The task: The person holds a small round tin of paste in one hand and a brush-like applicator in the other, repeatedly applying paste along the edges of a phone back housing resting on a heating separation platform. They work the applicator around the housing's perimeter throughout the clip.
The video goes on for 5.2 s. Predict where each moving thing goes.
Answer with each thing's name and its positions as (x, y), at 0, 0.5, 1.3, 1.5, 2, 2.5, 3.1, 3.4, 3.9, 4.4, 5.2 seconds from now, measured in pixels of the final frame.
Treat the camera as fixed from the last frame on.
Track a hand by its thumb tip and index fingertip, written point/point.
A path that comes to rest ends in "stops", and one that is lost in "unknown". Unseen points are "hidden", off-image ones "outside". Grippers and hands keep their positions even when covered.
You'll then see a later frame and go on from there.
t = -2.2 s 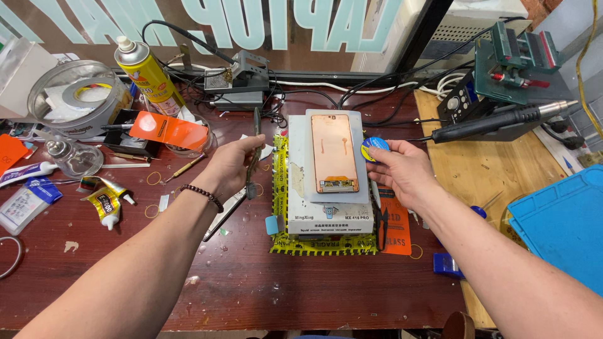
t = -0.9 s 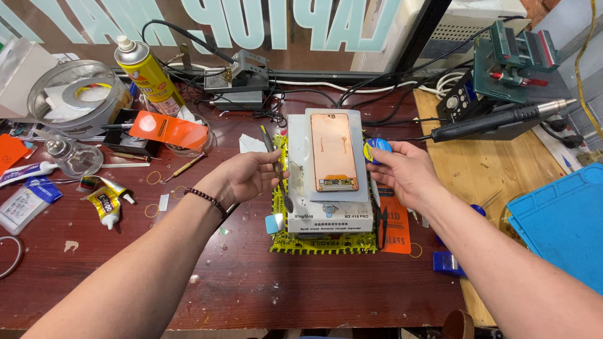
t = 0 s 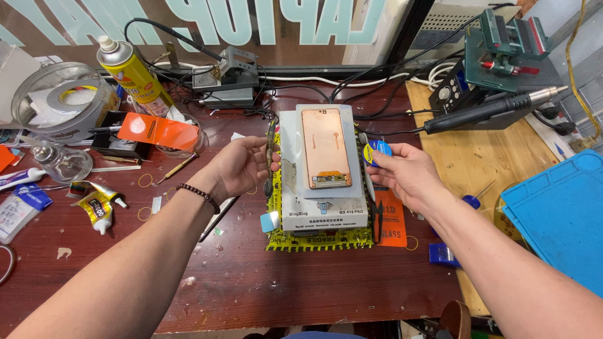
dark olive toothbrush: (269, 155) (281, 160) (290, 159) (290, 161) (285, 164) (285, 172) (280, 177) (277, 180) (272, 184) (269, 189) (260, 166)
small round blue and yellow paste tin: (378, 153) (382, 159) (393, 170) (394, 169) (390, 151) (386, 145) (382, 142) (379, 142) (372, 143) (368, 140) (365, 144)
left hand: (266, 140)/(274, 147) (277, 149)/(281, 153) (290, 146)/(295, 151) (290, 149)/(294, 154) (287, 155)/(285, 159) (286, 161)/(284, 166) (282, 167)/(277, 173) (279, 172)/(273, 176) (274, 177)/(269, 182) (270, 181)/(265, 186) (261, 151)/(267, 157)
right hand: (378, 152)/(378, 151) (383, 158)/(382, 156) (393, 171)/(394, 169) (394, 169)/(396, 166) (392, 151)/(392, 149) (387, 144)/(388, 141) (382, 141)/(384, 139) (380, 141)/(382, 139) (373, 143)/(375, 141) (368, 142)/(370, 139) (364, 144)/(370, 140)

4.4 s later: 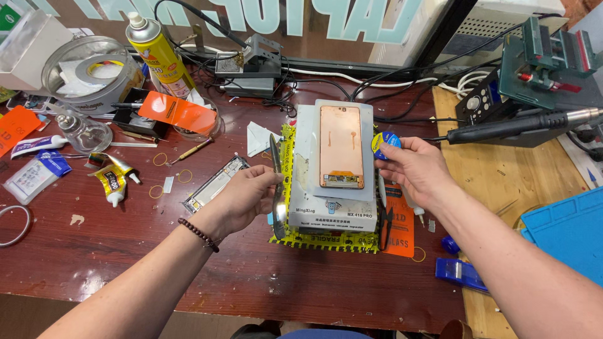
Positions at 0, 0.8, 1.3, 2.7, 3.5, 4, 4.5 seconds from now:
dark olive toothbrush: (279, 183) (272, 159) (274, 151) (296, 154) (298, 158) (294, 162) (289, 165)
small round blue and yellow paste tin: (385, 145) (382, 148) (383, 155) (396, 173) (402, 159) (398, 155) (395, 153)
left hand: (281, 175)/(276, 180) (275, 144)/(281, 151) (284, 138)/(286, 149) (301, 141)/(300, 149) (303, 146)/(299, 153) (299, 149)/(295, 157) (294, 154)/(293, 160)
right hand: (386, 146)/(388, 144) (381, 148)/(388, 144) (383, 154)/(389, 151) (396, 173)/(402, 170) (401, 159)/(403, 157) (398, 155)/(401, 154) (393, 154)/(397, 152)

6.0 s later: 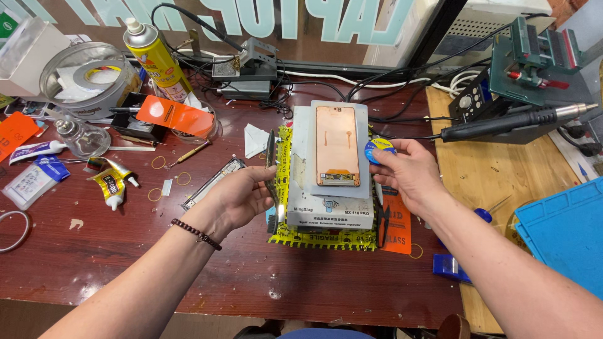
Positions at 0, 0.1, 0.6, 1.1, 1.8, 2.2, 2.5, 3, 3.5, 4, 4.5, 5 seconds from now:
dark olive toothbrush: (269, 179) (269, 179) (266, 176) (271, 163) (269, 161) (271, 157) (271, 156) (279, 155) (285, 155) (290, 157) (294, 159) (293, 162)
small round blue and yellow paste tin: (380, 152) (380, 152) (379, 156) (380, 157) (380, 151) (380, 154) (382, 156) (390, 166) (394, 173) (397, 180) (398, 185) (399, 180)
left hand: (273, 167)/(276, 173) (272, 168)/(275, 173) (271, 164)/(274, 171) (274, 149)/(277, 158) (269, 149)/(277, 156) (275, 145)/(280, 153) (277, 147)/(282, 153) (286, 146)/(289, 151) (291, 146)/(292, 150) (297, 147)/(299, 153) (301, 149)/(300, 156) (301, 153)/(298, 156)
right hand: (377, 152)/(385, 145) (377, 152)/(386, 143) (373, 156)/(386, 148) (374, 155)/(385, 148) (377, 150)/(379, 138) (377, 154)/(380, 142) (380, 157)/(383, 145) (389, 166)/(390, 155) (394, 174)/(395, 162) (397, 181)/(399, 169) (398, 186)/(400, 175) (399, 182)/(401, 170)

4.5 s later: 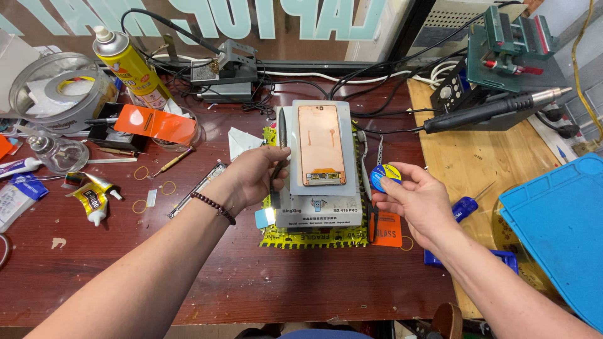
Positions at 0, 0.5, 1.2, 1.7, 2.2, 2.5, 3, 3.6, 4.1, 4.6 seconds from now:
dark olive toothbrush: (281, 159) (280, 163) (273, 167) (269, 170) (263, 172) (259, 176) (252, 180) (255, 163) (265, 165) (269, 161)
small round blue and yellow paste tin: (385, 178) (386, 173) (381, 168) (378, 165) (373, 160) (372, 158) (372, 157) (372, 159) (378, 165) (384, 175)
left hand: (287, 149)/(287, 156) (288, 153)/(285, 156) (281, 157)/(276, 162) (274, 161)/(275, 164) (268, 164)/(270, 167) (264, 168)/(264, 171) (258, 171)/(262, 175) (265, 150)/(263, 156) (267, 153)/(269, 158) (266, 149)/(276, 156)
right hand: (385, 180)/(387, 168) (386, 175)/(388, 163) (380, 169)/(387, 159) (375, 165)/(384, 156) (370, 160)/(378, 148) (369, 158)/(377, 149) (367, 156)/(372, 146) (369, 157)/(376, 147) (376, 162)/(378, 153) (383, 170)/(382, 164)

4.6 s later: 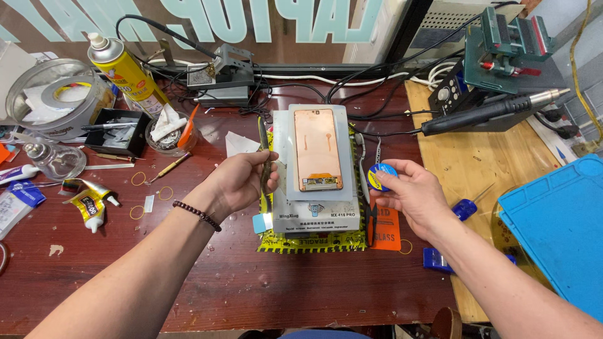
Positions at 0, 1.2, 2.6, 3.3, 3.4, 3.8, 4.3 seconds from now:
dark olive toothbrush: (267, 165) (258, 181) (246, 190) (243, 197) (242, 197) (227, 193) (234, 190)
small round blue and yellow paste tin: (383, 177) (371, 163) (366, 157) stops
left hand: (264, 152)/(274, 159) (260, 167)/(265, 174) (249, 179)/(252, 186) (247, 186)/(249, 193) (246, 187)/(246, 193) (226, 176)/(237, 179) (234, 176)/(239, 179)
right hand: (382, 173)/(381, 166) (370, 160)/(372, 154) (363, 155)/(371, 148) (363, 154)/(372, 146) (364, 154)/(372, 146) (363, 154)/(369, 147) (365, 157)/(370, 152)

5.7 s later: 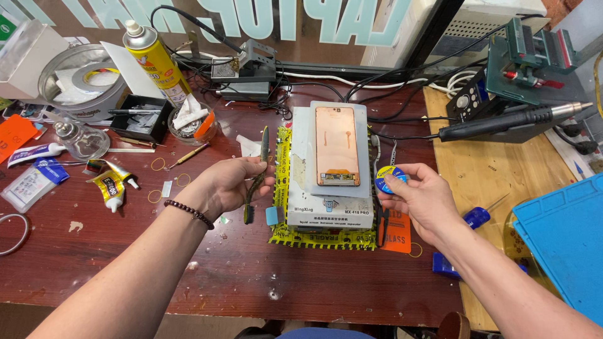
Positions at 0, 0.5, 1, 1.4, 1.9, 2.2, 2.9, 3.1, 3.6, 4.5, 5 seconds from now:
dark olive toothbrush: (259, 176) (263, 174) (270, 174) (276, 180) (275, 173) (269, 173) (277, 175) (278, 172) (276, 175) (272, 178) (267, 184)
small round blue and yellow paste tin: (391, 180) (394, 185) (398, 192) (403, 195) (399, 190) (391, 185) (396, 184) (398, 182) (402, 185) (397, 176) (393, 170)
left hand: (261, 163)/(268, 164) (265, 162)/(272, 162) (272, 164)/(279, 169) (279, 166)/(283, 170) (280, 158)/(286, 164) (273, 160)/(280, 162) (280, 161)/(286, 168) (280, 159)/(284, 165) (280, 160)/(282, 167) (277, 168)/(277, 172) (271, 172)/(270, 179)
right hand: (390, 176)/(394, 171) (393, 182)/(397, 177) (398, 189)/(402, 181) (402, 193)/(408, 186) (397, 186)/(403, 182) (389, 181)/(394, 176) (395, 179)/(401, 172) (399, 177)/(404, 171) (402, 181)/(406, 176) (396, 173)/(402, 168) (391, 167)/(396, 162)

